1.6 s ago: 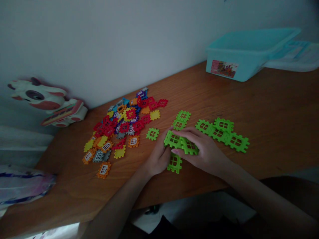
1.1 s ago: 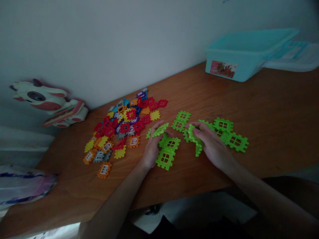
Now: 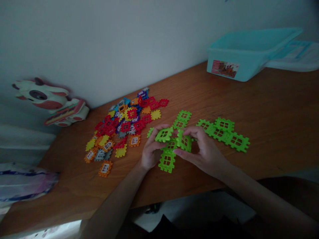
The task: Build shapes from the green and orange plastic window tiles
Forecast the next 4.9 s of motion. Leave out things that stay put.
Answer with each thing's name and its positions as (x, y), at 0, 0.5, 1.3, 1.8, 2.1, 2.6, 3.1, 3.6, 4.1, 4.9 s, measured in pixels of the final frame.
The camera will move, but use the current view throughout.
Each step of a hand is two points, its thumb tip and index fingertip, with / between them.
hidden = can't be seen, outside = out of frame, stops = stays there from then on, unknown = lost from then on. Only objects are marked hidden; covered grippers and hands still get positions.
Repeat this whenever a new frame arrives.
green window tile assembly: (167, 147) (171, 151) (174, 151) (174, 151) (177, 152) (181, 153) (175, 147) (176, 150) (174, 150) (165, 142)
green window tile: (184, 141) (184, 143) (186, 142) (186, 142) (186, 144) (188, 144) (186, 141) (189, 140) (187, 142) (198, 133)
left hand: (166, 145)/(168, 127) (171, 150)/(171, 126) (166, 141)/(170, 125) (163, 139)/(171, 126) (166, 141)/(174, 128) (172, 144)/(177, 130) (160, 134)/(168, 126) (164, 136)/(171, 130) (164, 140)/(168, 129) (149, 128)/(156, 124)
right hand: (175, 150)/(183, 134) (176, 152)/(177, 136) (176, 151)/(181, 136) (177, 150)/(180, 135) (177, 149)/(179, 137) (177, 149)/(179, 140) (177, 145)/(178, 127) (178, 145)/(181, 127) (176, 151)/(179, 131) (192, 135)/(190, 121)

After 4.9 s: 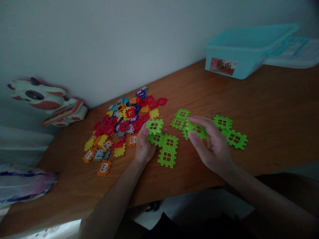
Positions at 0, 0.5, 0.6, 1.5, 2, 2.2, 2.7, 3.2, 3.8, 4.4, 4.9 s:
green window tile assembly: (163, 141) (155, 133) (159, 132) (138, 121) (140, 126) (136, 127) (131, 128) (131, 128) (128, 130) (135, 127) (143, 123)
green window tile: (196, 131) (187, 135) (187, 138) stops
left hand: (147, 127)/(154, 122) (136, 120)/(149, 120) (139, 121)/(155, 121) (150, 123)/(152, 116) (157, 125)/(156, 118) (156, 127)/(150, 114) (156, 130)/(151, 114) (158, 132)/(148, 112) (150, 126)/(155, 117) (146, 123)/(147, 124) (157, 129)/(152, 118)
right hand: (190, 133)/(187, 119) (177, 141)/(180, 129) (172, 149)/(177, 125) (162, 123)/(158, 105) (164, 125)/(153, 115) (164, 126)/(151, 117) (161, 129)/(147, 118) (162, 127)/(151, 117) (159, 134)/(154, 111) (161, 121)/(158, 117) (161, 121)/(159, 118)

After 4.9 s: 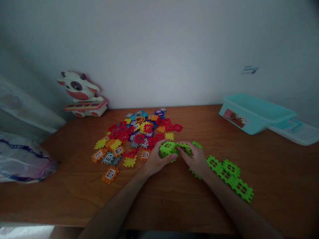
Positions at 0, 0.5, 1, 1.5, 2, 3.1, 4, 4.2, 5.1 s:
green window tile assembly: (173, 149) (170, 161) (160, 176) (160, 176) (160, 176) (160, 176) (160, 176) (160, 176) (169, 159)
green window tile: hidden hidden (163, 152) (163, 152) (162, 148) (170, 149) (176, 152) (179, 151) (190, 140)
left hand: (176, 154)/(169, 141) (161, 143)/(166, 149) (162, 152)/(161, 150) (165, 159)/(165, 151) (163, 154)/(164, 144) (174, 154)/(170, 144) (179, 163)/(175, 149) (180, 164)/(178, 149) (175, 174)/(166, 156)
right hand: (179, 147)/(177, 144) (179, 154)/(175, 154) (172, 163)/(168, 161) (174, 162)/(169, 159) (175, 162)/(172, 161) (174, 162)/(172, 164) (180, 156)/(180, 162) (179, 150)/(181, 156) (190, 138)/(188, 145)

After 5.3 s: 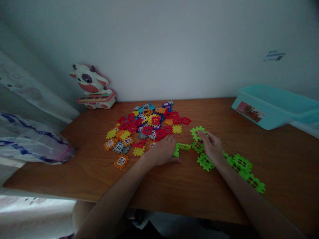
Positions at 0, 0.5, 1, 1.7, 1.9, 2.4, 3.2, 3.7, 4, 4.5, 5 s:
green window tile: (199, 133) (196, 135) (192, 135) (183, 147) (184, 148) (183, 150) (184, 151) (184, 152) (180, 150) (182, 150) (181, 153)
green window tile: (204, 140) (204, 140) (204, 140) (204, 140) (204, 140) (204, 140) (204, 140) (204, 140) (204, 140) (202, 140) (199, 144)
left hand: (183, 163)/(174, 147) (183, 164)/(181, 139) (180, 154)/(177, 138) (175, 150)/(175, 136) (175, 152)/(177, 136) (176, 153)/(179, 136) (176, 151)/(178, 138) (176, 150)/(179, 138) (173, 145)/(175, 136) (178, 151)/(177, 137) (176, 151)/(175, 140)
right hand: (199, 131)/(196, 138) (196, 133)/(194, 134) (193, 136)/(195, 131) (184, 150)/(184, 146) (185, 151)/(181, 148) (185, 152)/(179, 150) (179, 156)/(176, 151) (177, 153)/(177, 153) (179, 154)/(180, 148) (192, 142)/(196, 134) (189, 150)/(194, 136)

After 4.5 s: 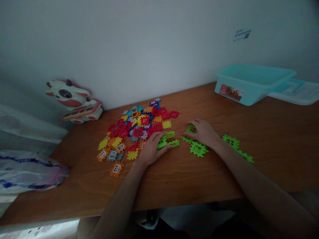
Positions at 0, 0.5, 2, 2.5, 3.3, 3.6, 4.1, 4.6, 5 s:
green window tile: (173, 143) (172, 147) (174, 147) (177, 150) (178, 149) (177, 149) (177, 149) hidden hidden
green window tile: (192, 129) (190, 134) (194, 117) (177, 137) (176, 143) (175, 141) (174, 140) (175, 141) (170, 137)
green window tile: (188, 138) (187, 138) (197, 128) (191, 140) hidden hidden hidden hidden (188, 133)
left hand: (169, 145)/(167, 132) (168, 146)/(166, 135) (170, 148)/(167, 135) (172, 150)/(169, 136) (175, 152)/(172, 136) (173, 149)/(171, 137) (171, 146)/(173, 133) (174, 149)/(173, 135) (170, 143)/(167, 132)
right hand: (182, 133)/(186, 125) (181, 142)/(184, 127) (193, 116)/(192, 118) (177, 132)/(175, 127) (171, 136)/(178, 133) (173, 136)/(177, 134) (172, 137)/(176, 134) (174, 131)/(178, 134) (190, 129)/(189, 123)

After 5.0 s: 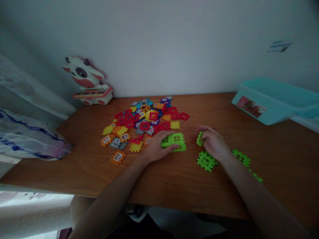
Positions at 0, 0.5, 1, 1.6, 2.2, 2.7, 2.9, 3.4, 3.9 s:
green window tile assembly: (173, 142) (169, 136) (175, 144) (176, 144) (174, 140) (168, 143) (168, 148) (183, 159) (183, 159)
green window tile: (207, 161) (207, 161) (207, 161) (207, 161) (203, 158) (199, 141) (200, 137) (192, 138) (193, 137)
green window tile: (178, 139) (173, 131) (176, 142) hidden hidden hidden hidden hidden hidden
green window tile: (201, 139) (199, 130) (188, 140) (186, 142) (184, 136) (174, 125) hidden hidden hidden
left hand: (177, 145)/(175, 133) (171, 136)/(168, 127) (181, 152)/(179, 133) (180, 151)/(180, 137) (176, 145)/(175, 133) (172, 132)/(174, 133) (174, 136)/(174, 140) (185, 148)/(184, 146) (184, 146)/(185, 142)
right hand: (200, 135)/(200, 128) (198, 126)/(198, 128) (184, 139)/(187, 135) (182, 140)/(186, 137) (200, 168)/(198, 157) (194, 132)/(195, 133) (196, 130)/(196, 128) (188, 135)/(189, 129) (187, 135)/(187, 129)

